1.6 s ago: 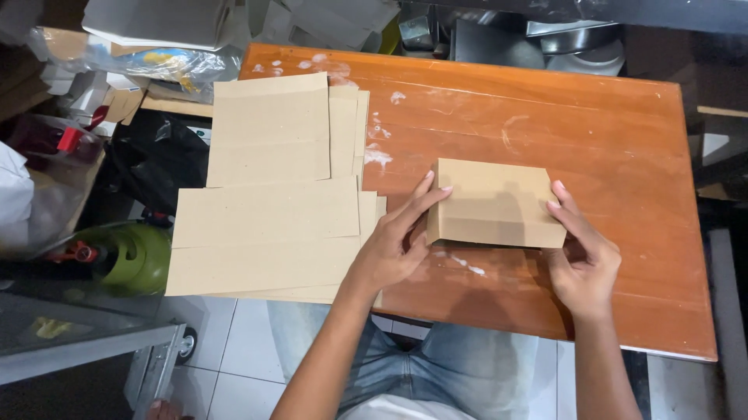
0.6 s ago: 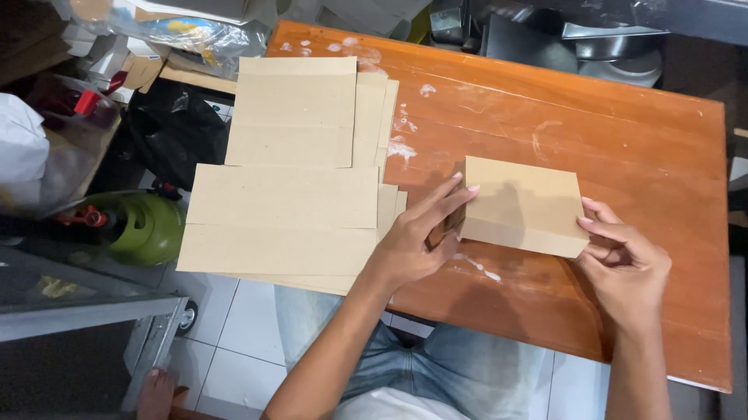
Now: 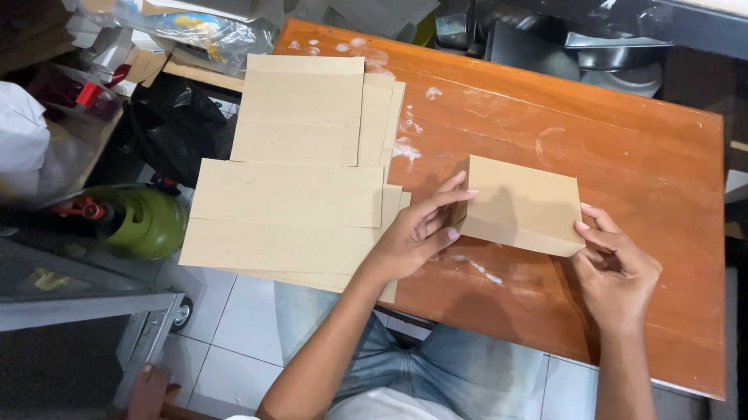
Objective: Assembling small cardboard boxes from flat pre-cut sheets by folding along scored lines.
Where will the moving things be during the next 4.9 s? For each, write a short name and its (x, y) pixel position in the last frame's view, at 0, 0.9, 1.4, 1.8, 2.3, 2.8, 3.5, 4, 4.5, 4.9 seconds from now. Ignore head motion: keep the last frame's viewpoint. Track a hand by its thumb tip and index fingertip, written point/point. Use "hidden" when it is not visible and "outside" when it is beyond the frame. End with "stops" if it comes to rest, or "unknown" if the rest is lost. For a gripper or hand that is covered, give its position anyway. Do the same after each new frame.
folded brown cardboard box: (521, 205) (518, 204) (521, 201) (525, 195) (531, 199) (521, 189) (578, 114) outside outside outside
left hand: (458, 233)/(472, 197) (466, 238)/(472, 202) (476, 224)/(473, 205) (474, 227)/(470, 204) (490, 248)/(507, 149) (478, 231)/(510, 156) (487, 227)/(479, 92) (223, 271)/(224, 253) (217, 264)/(222, 248) (262, 280)/(253, 246)
right hand: (569, 241)/(577, 230) (565, 246)/(572, 224) (546, 263)/(573, 223) (561, 242)/(576, 200) (560, 256)/(612, 164) (538, 238)/(553, 150) (579, 169)/(638, 66) outside outside outside

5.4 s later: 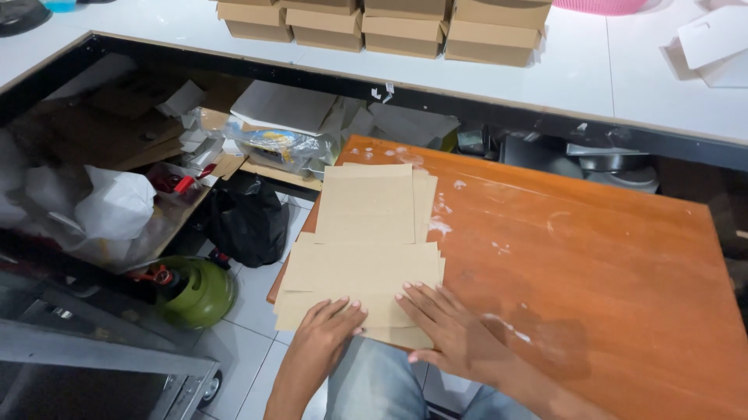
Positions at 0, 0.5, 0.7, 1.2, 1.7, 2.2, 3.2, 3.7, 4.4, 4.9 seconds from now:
flat pre-cut cardboard sheet: (365, 254) (474, 274) (540, 291) (549, 292) (553, 288) (566, 288) (558, 295) (559, 295) (557, 283) (555, 283)
left hand: (352, 330)/(364, 316) (398, 342)/(421, 335) (450, 352)/(452, 355) (513, 382)/(515, 339) (499, 363)/(507, 330) (513, 385)/(528, 325) (500, 368)/(515, 329) (487, 333)/(506, 318) (507, 304)/(505, 288) (493, 307)/(495, 297)
right hand: (406, 360)/(399, 298) (545, 354)/(545, 347) (600, 391)/(595, 378) (557, 386)/(554, 363) (525, 391)/(529, 337) (515, 400)/(529, 330) (518, 394)/(518, 332) (561, 366)/(552, 339) (563, 331)/(541, 303) (502, 339)/(513, 295)

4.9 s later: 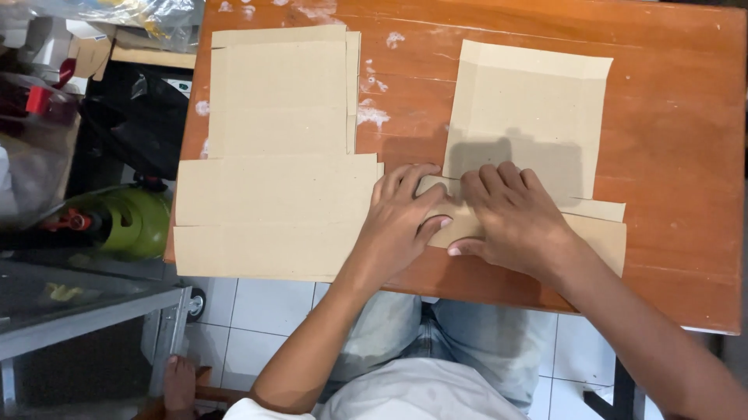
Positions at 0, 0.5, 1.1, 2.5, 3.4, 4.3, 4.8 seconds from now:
left hand: (444, 222)/(445, 207) (453, 231)/(452, 189) (451, 236)/(465, 187) (460, 283)/(468, 247) (453, 283)/(464, 249) (462, 284)/(466, 254) (454, 282)/(462, 252)
right hand: (456, 252)/(470, 194) (452, 253)/(480, 194) (505, 262)/(544, 229) (566, 266)/(601, 246) (526, 257)/(557, 255) (488, 237)/(504, 237) (541, 263)/(589, 260)

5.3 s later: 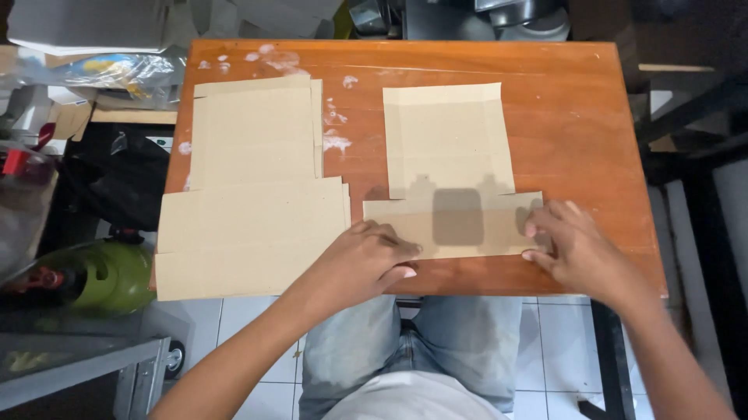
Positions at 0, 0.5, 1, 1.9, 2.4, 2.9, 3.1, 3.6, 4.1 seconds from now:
flat pre-cut cardboard sheet: (450, 181) (439, 198) (436, 186) (438, 172) stops
left hand: (409, 269)/(412, 263) (396, 215)/(411, 196) (375, 189)/(386, 216) (394, 222)/(406, 205) (391, 212)/(398, 194) (395, 214)/(407, 187) (395, 213)/(405, 200) (381, 214)/(409, 196) (390, 215)/(410, 195)
right hand: (526, 257)/(533, 242) (475, 275)/(473, 245) (513, 219)/(512, 221) (426, 221)/(414, 175) (407, 232)/(394, 176) (402, 233)/(394, 167) (403, 234)/(390, 162) (415, 233)/(385, 166) (479, 226)/(452, 154)

